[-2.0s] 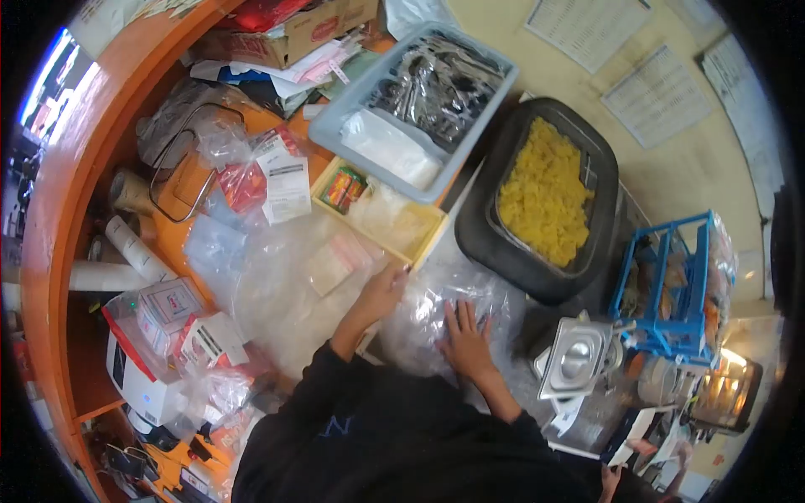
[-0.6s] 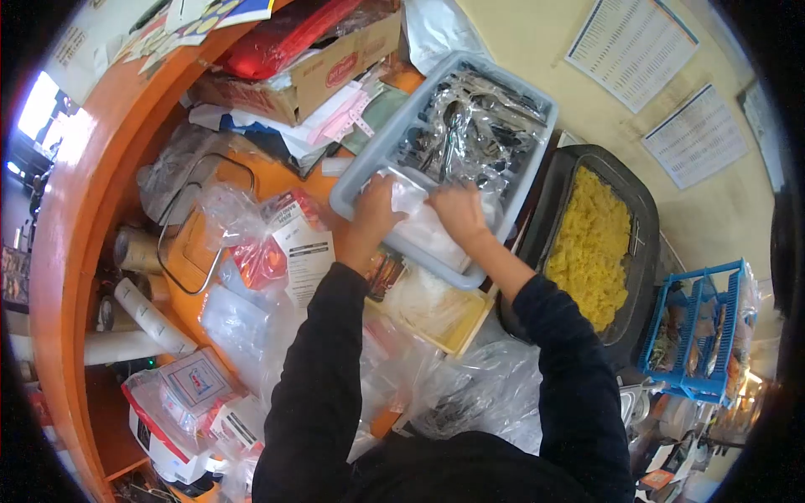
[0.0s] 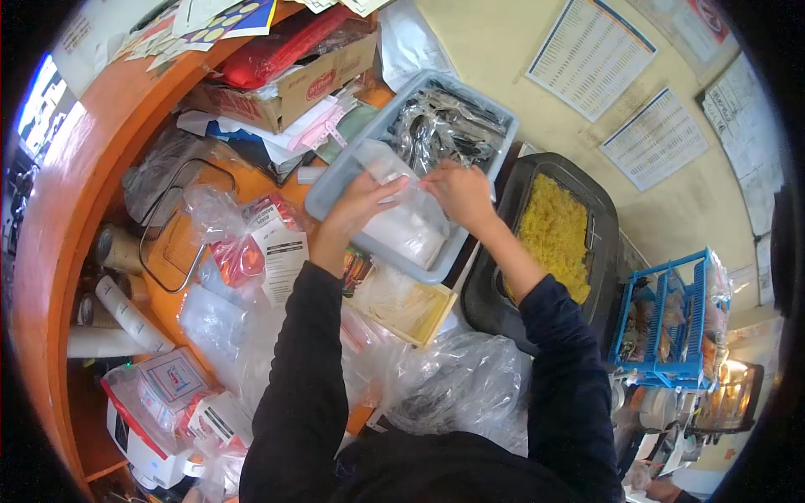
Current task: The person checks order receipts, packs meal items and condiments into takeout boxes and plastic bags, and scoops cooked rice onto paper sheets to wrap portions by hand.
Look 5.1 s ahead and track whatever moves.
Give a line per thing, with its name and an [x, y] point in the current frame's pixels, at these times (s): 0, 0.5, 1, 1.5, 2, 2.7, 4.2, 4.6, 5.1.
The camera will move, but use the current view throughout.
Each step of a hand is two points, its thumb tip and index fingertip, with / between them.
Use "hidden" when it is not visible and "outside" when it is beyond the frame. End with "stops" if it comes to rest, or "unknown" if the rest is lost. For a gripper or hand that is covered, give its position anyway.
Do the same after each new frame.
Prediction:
clear plastic bag: [392, 176] [578, 320] [480, 381] hidden hidden hidden hidden hidden hidden
green seasoning sachet: hidden hidden hidden hidden hidden hidden [647, 440] [653, 437] [667, 442]
green seasoning sachet: hidden hidden hidden hidden hidden hidden [649, 445] [669, 443] hidden
left hand: [406, 187]/[396, 169] [382, 215]/[346, 168] [448, 392]/[472, 360] [601, 484]/[615, 466] [626, 478]/[638, 468] [654, 458]/[662, 447] [638, 453]/[646, 438] [645, 451]/[650, 446] [692, 428]/[697, 427]
right hand: [427, 186]/[429, 185] [544, 349]/[550, 341] [478, 387]/[482, 382] [621, 474]/[619, 469] [698, 374]/[699, 366] [681, 373]/[682, 368] [655, 439]/[656, 433] [667, 447]/[671, 439] [629, 470]/[633, 464]

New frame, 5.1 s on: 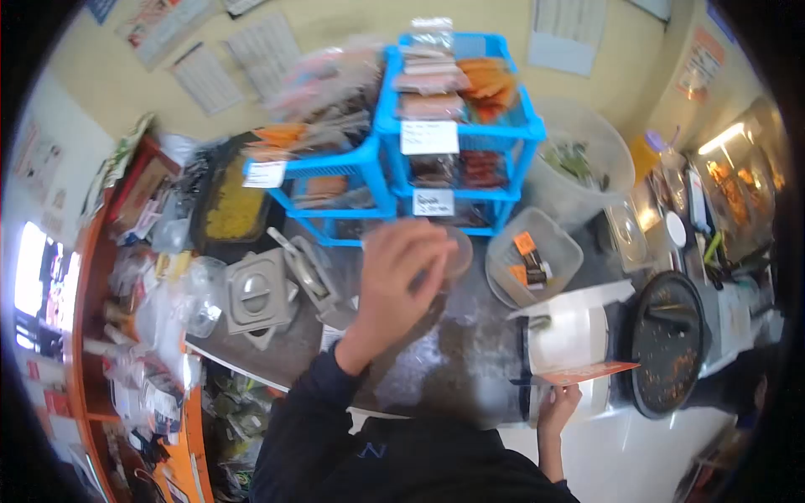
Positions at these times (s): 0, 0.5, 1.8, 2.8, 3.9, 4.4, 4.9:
stainless steel pan lid: [255, 292] [255, 292] [255, 292] [255, 292] [249, 293] [421, 363] [415, 344]
stainless steel pan of scrambled egg: [264, 299] [264, 299] [264, 299] [264, 299] [264, 299] [261, 301] [219, 312]
black serving scoop: hidden hidden hidden hidden hidden [241, 287] [246, 307]
left hand: [439, 258]/[446, 246] [421, 124]/[414, 116] unknown
right hand: [549, 396]/[552, 382] [625, 338]/[622, 338] unknown

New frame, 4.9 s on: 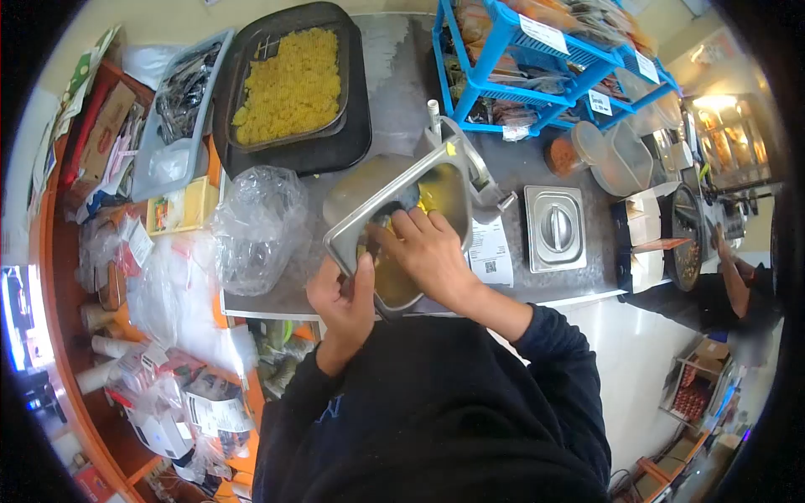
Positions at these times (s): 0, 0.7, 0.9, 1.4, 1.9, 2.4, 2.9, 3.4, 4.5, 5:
stainless steel pan of scrambled egg: [400, 226] [461, 281] [474, 296] [546, 324] [590, 310] [586, 315] [563, 334] [484, 343] [432, 327] [518, 287]
black serving scoop: [391, 216] [465, 277] [441, 316] [532, 330] [598, 313] [648, 253] [670, 296] [479, 314] [444, 336] [562, 298]
left hand: [366, 257]/[359, 242] [430, 303]/[427, 290] [451, 322]/[448, 313] [530, 342]/[526, 331] [579, 318]/[575, 306] [568, 324]/[565, 312] [543, 340]/[543, 329] [450, 358]/[453, 348] [395, 329]/[399, 316] [474, 278]/[475, 266]
right hand: [403, 253]/[381, 230] [463, 324]/[473, 318] [454, 349]/[462, 338] [564, 328]/[570, 322] [628, 313]/[629, 308] [654, 265]/[658, 265] [672, 312]/[678, 312] [497, 375]/[496, 376] [478, 346]/[468, 348] [606, 304]/[595, 310]

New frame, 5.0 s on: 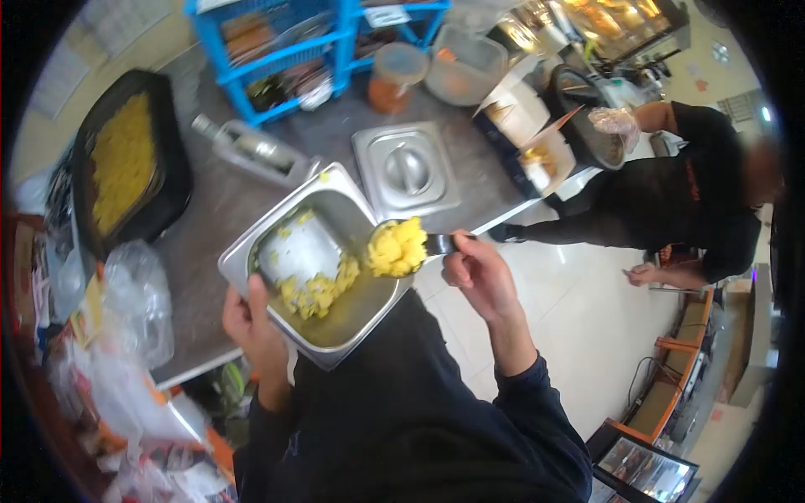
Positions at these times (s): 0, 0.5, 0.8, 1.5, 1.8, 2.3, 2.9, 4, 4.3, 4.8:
stainless steel pan lid: [406, 170] [406, 170] [406, 170] [406, 170] [404, 167] [188, 236] [199, 219] stops
stainless steel pan of scrambled egg: [317, 264] [400, 175] [374, 188] [235, 313] [217, 272] [221, 256] [212, 227] stops
black serving scoop: [418, 246] [544, 81] [509, 94] [236, 322] [236, 322] hidden hidden hidden hidden hidden
orange Mang Katsu takeout box: [512, 117] [512, 117] [512, 117] [512, 117] [512, 117] [512, 117] [512, 117] [512, 117] [405, 138] [444, 201]
left hand: [253, 277]/[260, 263] [339, 199]/[341, 195] [313, 240]/[310, 233] [187, 336]/[192, 324] [168, 295]/[175, 286] [163, 281]/[176, 268] [270, 295]/[283, 313] [378, 294]/[378, 292] [360, 292]/[359, 290] [415, 214]/[403, 177]
right hand: [466, 232]/[454, 245] [555, 74]/[554, 84] [515, 80]/[520, 85] [289, 276]/[285, 263] [395, 173]/[404, 155] [197, 243]/[176, 216] [369, 245]/[374, 235] [468, 183]/[476, 177] [356, 181]/[357, 166] [471, 241]/[471, 234]

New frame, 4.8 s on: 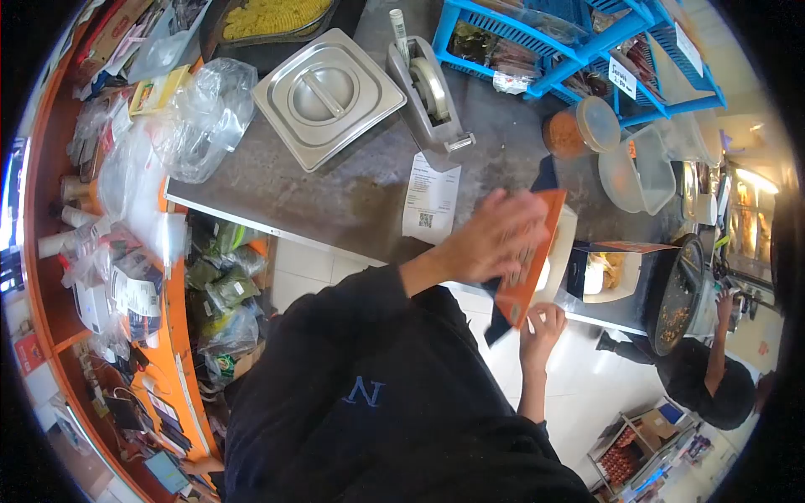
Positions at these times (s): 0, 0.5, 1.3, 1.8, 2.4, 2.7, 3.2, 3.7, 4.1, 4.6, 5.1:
orange Mang Katsu takeout box: [531, 258] [511, 265] [501, 257] [508, 247] [528, 170] stops
orange Mang Katsu takeout box: [606, 273] [606, 273] [606, 273] [606, 273] [606, 292] [596, 289] [588, 284] [594, 284] [585, 286] [559, 256] [559, 256]
left hand: [517, 263]/[536, 226] [485, 273]/[468, 241] [494, 250]/[502, 219] [507, 274]/[509, 211] [604, 309]/[624, 280] [600, 298]/[594, 258] [585, 277]/[577, 258] [606, 294]/[615, 257] [591, 291]/[601, 257] [136, 262]/[117, 272] [127, 337]/[126, 343]
right hand: [526, 312]/[530, 308] [531, 295]/[538, 286] [538, 253]/[540, 237] [567, 272]/[580, 269] [610, 348]/[624, 340] [605, 319]/[615, 313] [618, 307]/[617, 298] [625, 285]/[625, 278] [611, 269]/[613, 261] [240, 213]/[238, 210] [95, 341]/[92, 340]

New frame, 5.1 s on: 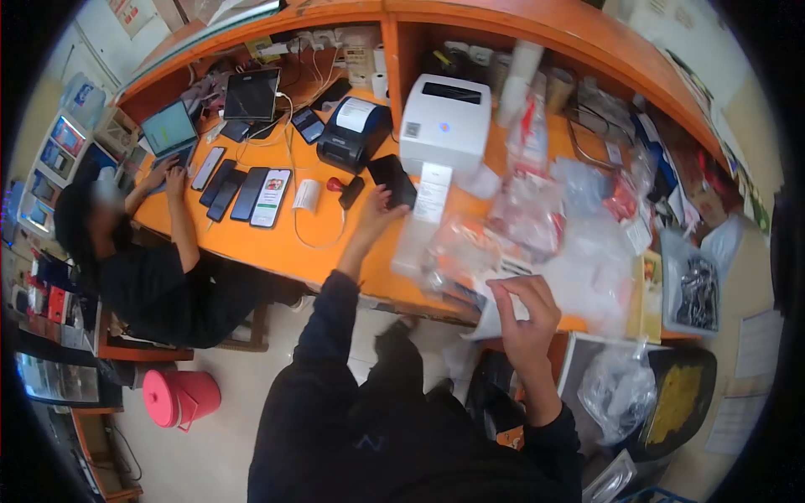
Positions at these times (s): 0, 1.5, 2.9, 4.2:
white printed order label: [433, 192] [453, 365] outside hidden
left hand: [404, 208]/[384, 184] [457, 357]/[462, 349] outside [425, 187]/[430, 182]
right hand: [496, 291]/[499, 286] [455, 430]/[478, 424] outside [427, 181]/[431, 168]

